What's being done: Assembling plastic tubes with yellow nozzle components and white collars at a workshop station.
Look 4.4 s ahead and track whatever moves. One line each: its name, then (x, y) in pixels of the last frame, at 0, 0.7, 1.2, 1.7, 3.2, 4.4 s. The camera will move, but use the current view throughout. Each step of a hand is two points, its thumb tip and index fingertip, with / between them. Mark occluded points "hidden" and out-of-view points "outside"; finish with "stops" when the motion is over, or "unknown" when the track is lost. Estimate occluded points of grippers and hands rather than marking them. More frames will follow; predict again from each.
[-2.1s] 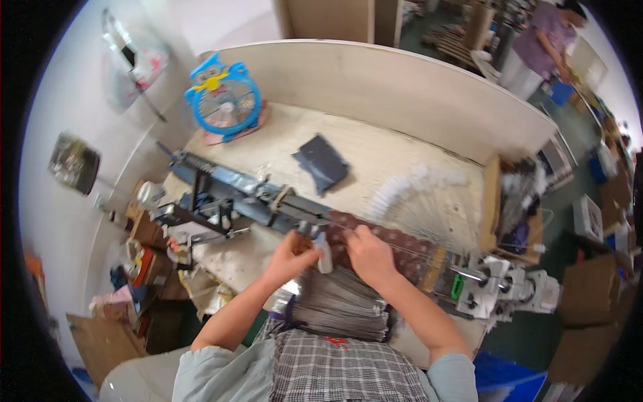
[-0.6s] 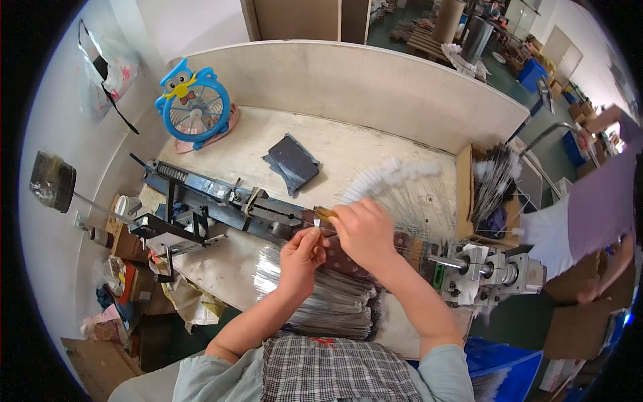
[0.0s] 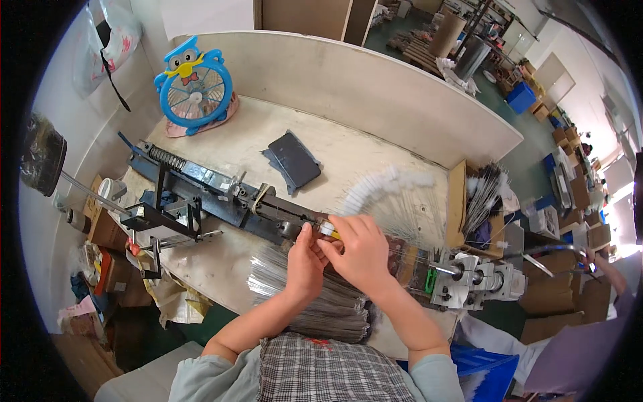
yellow brass bristle holder: (335, 234) (324, 227) (327, 228) (317, 225) (325, 239) (325, 239)
white-wrapped clamp lever: hidden hidden hidden hidden (265, 221) (288, 248)
wire brush with white bristles: (327, 228) (324, 227) (329, 228) (326, 227) (375, 246) (375, 246)
left hand: (303, 224)/(327, 228) (323, 234)/(325, 230) (324, 235)/(329, 233) (283, 220)/(305, 222) (175, 233)/(182, 230) (297, 254)/(296, 238)
right hand: (328, 239)/(333, 223) (338, 241)/(337, 227) (341, 241)/(341, 228) (347, 246)/(348, 239) (392, 398)/outside (450, 375)/(444, 376)

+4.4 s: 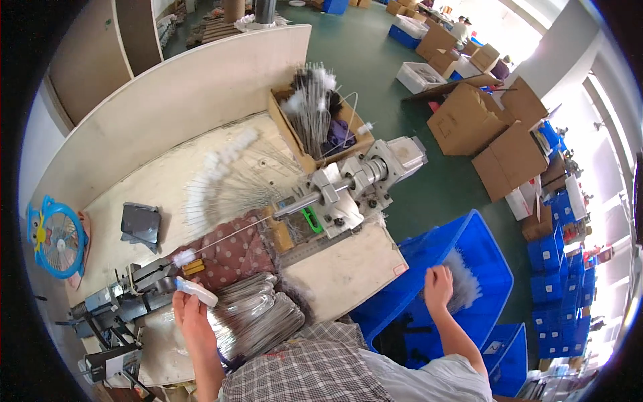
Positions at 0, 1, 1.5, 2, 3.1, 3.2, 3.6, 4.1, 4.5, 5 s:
white-wrapped clamp lever: (197, 292) (202, 293) (144, 314) (137, 312) (137, 312) (137, 312) (137, 312) (143, 314) (183, 296) (188, 294)
wire brush with white bristles: hidden hidden hidden hidden (241, 236) (240, 218) (219, 215) (232, 240) (217, 244) (222, 243)
left hand: (190, 298)/(183, 284) (194, 273)/(203, 283) (144, 320)/(167, 319) (262, 229)/(261, 226) (229, 293)/(224, 286) (223, 306)/(218, 297) (203, 308)/(200, 302) (162, 305)/(182, 299) (196, 285)/(203, 296) (198, 296)/(190, 296)
right hand: (430, 270)/(427, 274) (408, 228)/(407, 228) (262, 300)/(264, 296) (280, 288)/(272, 285) (277, 218)/(276, 216) (267, 208)/(267, 205) (261, 222)/(265, 220) (176, 269)/(177, 266) (178, 262)/(174, 257) (205, 276)/(200, 267)

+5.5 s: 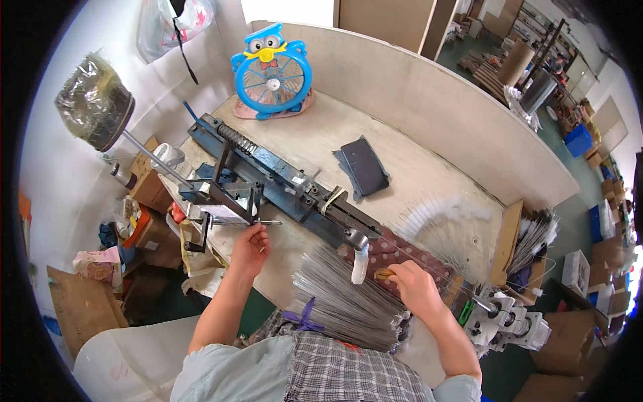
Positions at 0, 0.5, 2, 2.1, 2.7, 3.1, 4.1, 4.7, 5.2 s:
yellow brass bristle holder: (385, 274) (428, 263) (404, 244) (396, 253) (387, 244) (389, 245) (393, 247) (385, 251) (384, 252)
wire brush with white bristles: (422, 266) (422, 266) (392, 243) (390, 242) (395, 243) (398, 245) (400, 248) (439, 264) (439, 264)
black bristle cutter crank handle: (195, 247) (195, 247) (195, 247) (195, 247) (195, 247) (195, 247) (195, 247) (195, 247) (193, 226)
left hand: (254, 225)/(260, 229) (260, 227)/(270, 232) (385, 248)/(392, 255) (382, 247)/(391, 258) (376, 244)/(383, 246) (383, 247)/(387, 246) (377, 242)/(387, 243) (365, 243)/(384, 244) (183, 224)/(191, 227)
right hand: (393, 279)/(394, 271) (434, 272)/(436, 263) (403, 245)/(406, 240) (401, 249)/(402, 245) (393, 253)/(399, 240) (400, 259)/(401, 246) (399, 258)/(406, 242) (418, 274)/(422, 263) (389, 317)/(389, 315)

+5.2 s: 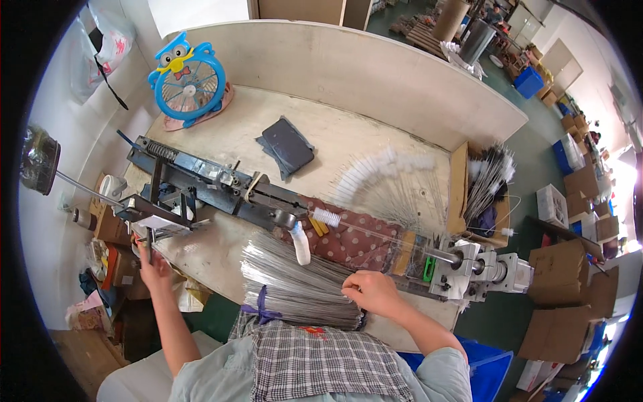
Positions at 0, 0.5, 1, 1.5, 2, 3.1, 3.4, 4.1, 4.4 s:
yellow brass bristle holder: (318, 225) (318, 225) (318, 225) (318, 225) (318, 225) (318, 225) (320, 232) (324, 250) (353, 216)
white-wrapped clamp lever: (300, 243) (300, 243) (273, 235) (259, 228) (259, 228) (300, 244) (294, 238) stops
wire brush with white bristles: (352, 226) (352, 226) (352, 226) (340, 246) hidden hidden hidden hidden hidden
wire brush with white bristles: hidden hidden (333, 280) (389, 183) (363, 220) (352, 224) stops
black bristle cutter crank handle: (149, 246) (152, 265) stops
left hand: (141, 247)/(149, 249) (228, 244)/(235, 241) (257, 219)/(285, 240) (394, 251)/(393, 245) (374, 251)/(377, 239) (308, 238)/(308, 235) (302, 246)/(295, 240) (202, 228)/(206, 230) (291, 238)/(296, 241)
right hand: (347, 290)/(348, 288) (363, 281)/(357, 275) (377, 282)/(373, 270) (431, 228)/(429, 222) (378, 237)/(379, 233) (339, 242)/(339, 237) (313, 231)/(316, 228) (334, 252)/(336, 243) (365, 224)/(366, 214)

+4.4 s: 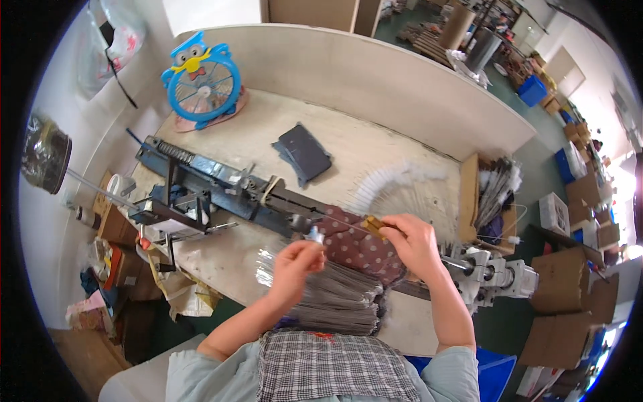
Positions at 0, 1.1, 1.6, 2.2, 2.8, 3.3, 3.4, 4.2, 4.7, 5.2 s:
yellow brass bristle holder: (375, 225) (349, 228) (337, 222) (338, 220) (337, 220) (340, 221) (341, 220) (344, 231) stops
wire brush with white bristles: (357, 227) (339, 222) (334, 220) (337, 219) (336, 219) (338, 221) (340, 220) (377, 235) stops
black bristle cutter crank handle: (166, 267) (166, 267) (166, 267) (166, 267) (166, 267) (166, 267) (166, 267) (166, 267) (158, 241) (162, 269)
left hand: (311, 244)/(316, 247) (323, 217)/(344, 227) (333, 227)/(337, 226) (323, 224)/(333, 224) (334, 226)/(337, 221) (338, 228)/(338, 221) (340, 228)/(340, 221) (323, 229)/(338, 227) (149, 245)/(156, 247) (258, 250)/(263, 245)
right hand: (386, 233)/(386, 223) (354, 223)/(355, 221) (347, 233)/(347, 220) (351, 235)/(348, 217) (350, 234)/(348, 220) (354, 236)/(353, 223) (355, 236)/(355, 222) (379, 249)/(381, 239) (357, 295)/(354, 289) (375, 285)/(375, 284)

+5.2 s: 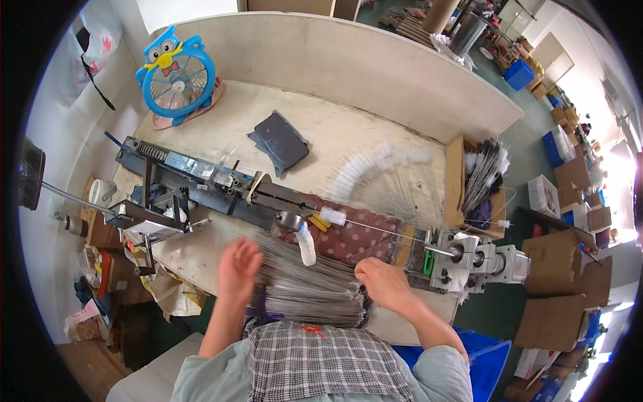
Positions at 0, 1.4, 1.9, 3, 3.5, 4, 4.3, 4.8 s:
yellow brass bristle holder: (318, 221) (318, 221) (318, 221) (318, 221) (313, 239) (331, 226) (359, 223) (334, 202)
white-wrapped clamp lever: (305, 244) (305, 244) (305, 244) (296, 238) (289, 242) (289, 242) (289, 242) hidden
wire brush with white bristles: (359, 225) (357, 190) hidden hidden hidden hidden hidden hidden
thin metal wire: hidden (365, 262) (342, 220) (350, 221) stops
tuft of white bristles: hidden hidden hidden hidden hidden (244, 234) (340, 217) (311, 209)
left hand: (237, 245)/(242, 240) (393, 212)/(395, 210) (314, 278)/(314, 271) (309, 246)/(304, 241) (190, 228)/(198, 233) (240, 241)/(244, 244) (333, 225)/(340, 225) (308, 218)/(314, 220)
right hand: (359, 275)/(360, 274) (399, 263)/(398, 259) (374, 235)/(375, 237) (326, 244)/(326, 236) (317, 243)/(323, 236) (350, 229)/(348, 217) (368, 228)/(369, 218) (340, 210)/(342, 203)

